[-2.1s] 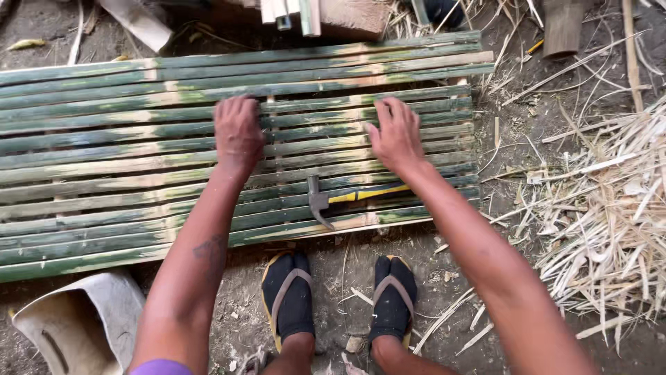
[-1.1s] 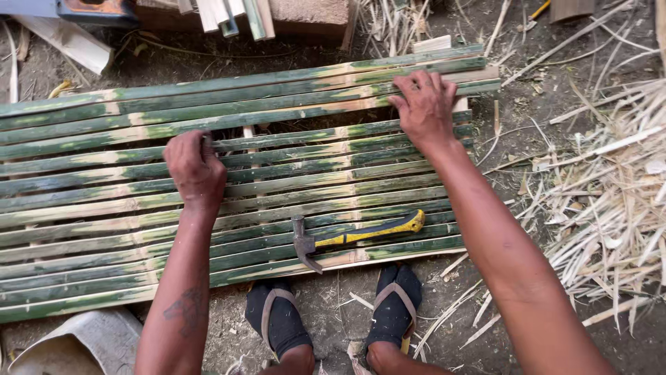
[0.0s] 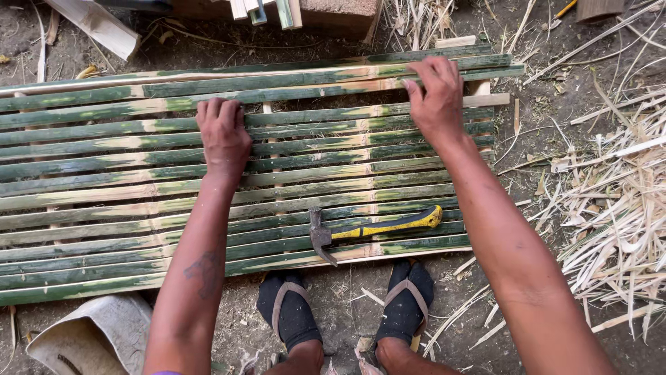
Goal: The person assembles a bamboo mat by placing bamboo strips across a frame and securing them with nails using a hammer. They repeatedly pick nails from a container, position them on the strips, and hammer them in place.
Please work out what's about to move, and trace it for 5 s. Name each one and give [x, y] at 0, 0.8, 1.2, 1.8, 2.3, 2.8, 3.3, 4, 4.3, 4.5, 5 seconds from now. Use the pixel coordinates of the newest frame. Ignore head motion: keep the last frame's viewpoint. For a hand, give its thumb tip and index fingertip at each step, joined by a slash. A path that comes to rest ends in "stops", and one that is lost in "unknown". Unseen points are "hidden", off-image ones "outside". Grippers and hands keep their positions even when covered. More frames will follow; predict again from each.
long green bamboo strip: [185, 103] [178, 113] [177, 108] [171, 103] [186, 56] [176, 42] [173, 51] stops
long green bamboo strip: [185, 89] [179, 102] [177, 93] [171, 81] [175, 82] [177, 88] [175, 93] [174, 92] [174, 94] [173, 93] [176, 98]
long green bamboo strip: [185, 75] [185, 75] [185, 75] [185, 75] [185, 75] [185, 75] [185, 75] [185, 75] [185, 75] [185, 75] [166, 55]
left hand: [237, 108]/[237, 103] [214, 99]/[214, 96] [206, 79]/[208, 79] [216, 71]/[216, 73] [179, 24]/[187, 30] [234, 72]/[233, 68] [236, 67]/[236, 65] [237, 60]/[232, 54] [234, 86]/[233, 82] [231, 77]/[230, 75] [227, 81]/[231, 74]
right hand: [404, 78]/[408, 65] [396, 99]/[407, 99] [407, 71]/[410, 76] [388, 90]/[386, 83] [411, 43]/[421, 41] [397, 40]/[392, 30] [380, 62]/[379, 59] [375, 47]/[385, 72] [375, 59]/[389, 75] [369, 54]/[381, 46] [380, 21]/[394, 41]

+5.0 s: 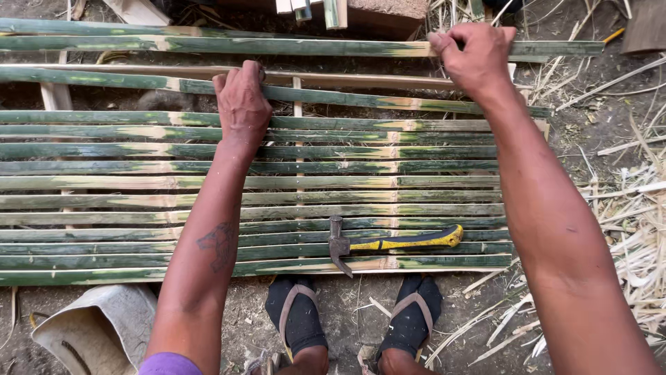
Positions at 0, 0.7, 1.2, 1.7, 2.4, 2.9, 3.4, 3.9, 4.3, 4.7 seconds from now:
green bamboo strip with pale tip: [200, 119] [200, 119] [200, 119] [200, 119] [200, 119] [200, 119] [194, 119] [165, 102] [178, 114] [184, 119]
long green bamboo strip: [200, 86] [202, 105] [192, 102] [192, 102] [192, 102] [192, 102] [190, 108] [163, 87] [177, 100] [183, 101]
long green bamboo strip: [200, 45] [207, 80] [197, 76] [210, 87] [197, 89] [193, 92] [192, 96] [166, 73] [178, 86] [182, 85]
left hand: [256, 75]/[261, 69] [213, 93]/[220, 93] [233, 63]/[234, 65] [215, 44]/[217, 47] [222, 43]/[225, 45] [244, 66]/[237, 75] [251, 73]/[240, 83] [237, 54]/[226, 68] [233, 67]/[228, 73] [250, 68]/[255, 67]
right hand: [423, 31]/[432, 53] [422, 105]/[428, 100] [508, 77]/[550, 59] [533, 73]/[536, 78] [530, 73]/[529, 93] [542, 72]/[533, 84] [560, 73]/[534, 94] [555, 73]/[537, 83] [532, 75]/[523, 87] [468, 144]/[480, 138]

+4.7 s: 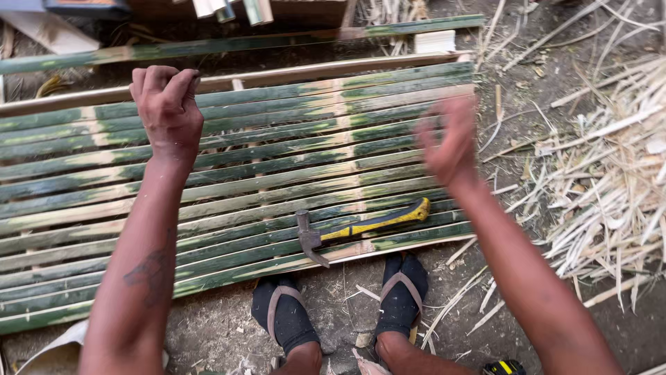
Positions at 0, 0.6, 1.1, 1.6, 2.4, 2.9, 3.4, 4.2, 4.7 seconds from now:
claw hammer with yellow and black handle: [354, 228] [430, 217] [506, 135] [495, 135] [537, 132] [395, 167] outside [139, 351] [440, 152]
small metal nail: hidden hidden hidden hidden hidden hidden hidden [116, 316] [328, 127]
left hand: [190, 78]/[195, 76] [433, 68]/[436, 60] [457, 86]/[455, 80] [454, 84]/[455, 77] [442, 90]/[442, 85] [329, 126]/[326, 122] [124, 323]/[115, 314] [121, 312]/[118, 319] [306, 155]/[302, 154]
right hand: [420, 117]/[431, 110] [436, 236]/[443, 227] [493, 174]/[479, 181] [480, 174]/[469, 182] [498, 164]/[486, 167] [406, 203]/[406, 203] [195, 356]/[220, 322] [200, 320]/[232, 297] [449, 177]/[452, 184]

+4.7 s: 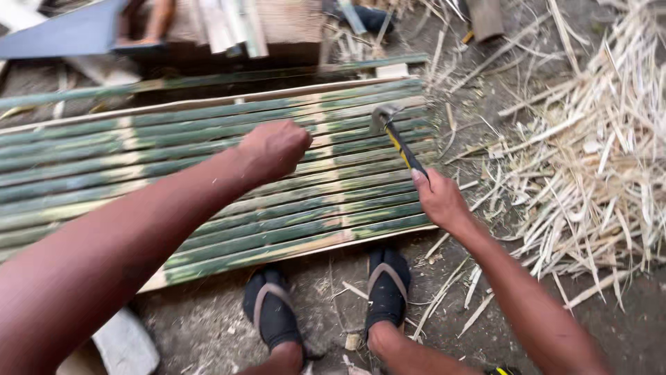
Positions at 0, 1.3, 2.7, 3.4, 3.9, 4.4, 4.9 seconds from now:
claw hammer with yellow and black handle: [401, 146] [445, 118] [442, 119] [140, 326] [147, 319] [237, 238] [414, 144]
small metal nail: [311, 133] [411, 99] hidden hidden hidden hidden hidden
small metal nail: hidden hidden hidden hidden [125, 318] [146, 265] [361, 108]
left hand: [293, 157]/[291, 156] [409, 99]/[407, 97] [386, 120]/[389, 97] [124, 314]/[124, 305] [123, 319]/[124, 317] [148, 265]/[146, 262] [343, 119]/[348, 123]
right hand: [415, 172]/[420, 182] [448, 150]/[441, 163] [444, 156]/[437, 168] [182, 322]/[203, 296] [180, 321]/[207, 304] [270, 244]/[294, 235] [422, 170]/[424, 183]

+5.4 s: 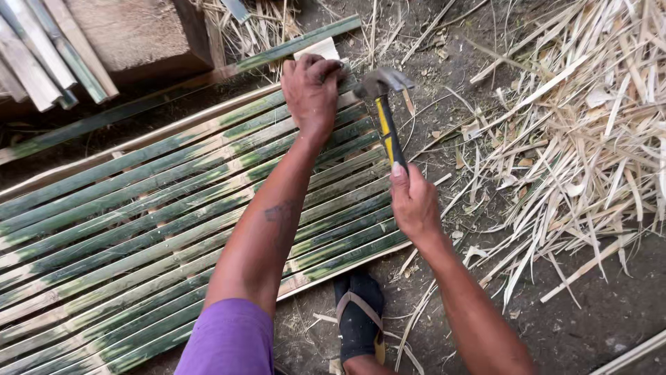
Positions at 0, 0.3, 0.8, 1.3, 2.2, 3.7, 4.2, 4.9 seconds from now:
claw hammer with yellow and black handle: [387, 127] [405, 101] [390, 106] [411, 103] [379, 100] outside [172, 298] [207, 207]
small metal nail: hidden hidden hidden hidden hidden hidden [105, 323] [166, 170]
left hand: [341, 69]/[337, 67] [345, 69]/[343, 67] [339, 72]/[334, 58] [328, 79]/[328, 69] [330, 75]/[332, 67] [134, 359]/[140, 354] [106, 329]/[106, 323] [165, 172]/[163, 168]
right hand: [397, 166]/[391, 182] [403, 150]/[399, 158] [394, 152]/[393, 167] [418, 164]/[410, 177] [392, 138]/[394, 149] outside/[170, 367] [206, 316]/[229, 313] [227, 248]/[242, 252]

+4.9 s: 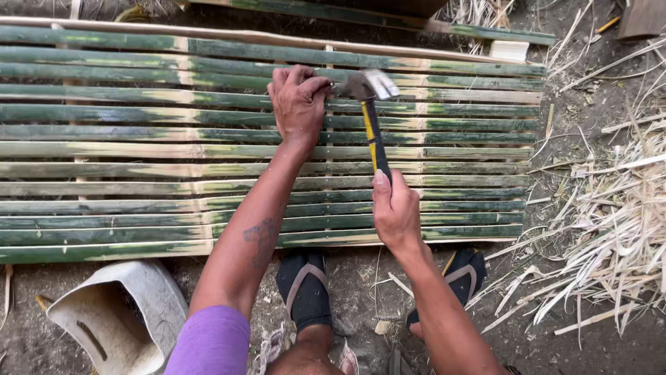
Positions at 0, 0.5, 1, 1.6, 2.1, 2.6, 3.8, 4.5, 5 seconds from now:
claw hammer with yellow and black handle: [373, 133] [371, 132] [401, 133] [410, 136] [369, 116] [313, 138] [339, 124] [373, 95] [362, 89]
small metal nail: hidden hidden hidden hidden hidden hidden [275, 115] [333, 55] [327, 54]
left hand: [329, 87]/[329, 83] [322, 89]/[322, 80] [316, 89]/[316, 77] [319, 87]/[319, 76] [319, 84]/[318, 72] [167, 226]/[154, 213] [275, 120]/[274, 112] [331, 56]/[326, 52] [328, 56]/[327, 53]
right hand: [380, 176]/[376, 188] [374, 167]/[373, 175] [396, 171]/[370, 179] [393, 181]/[398, 173] [373, 157]/[376, 166] [331, 175]/[337, 184] [356, 168]/[355, 180] [382, 128]/[382, 147] [375, 132]/[376, 142]

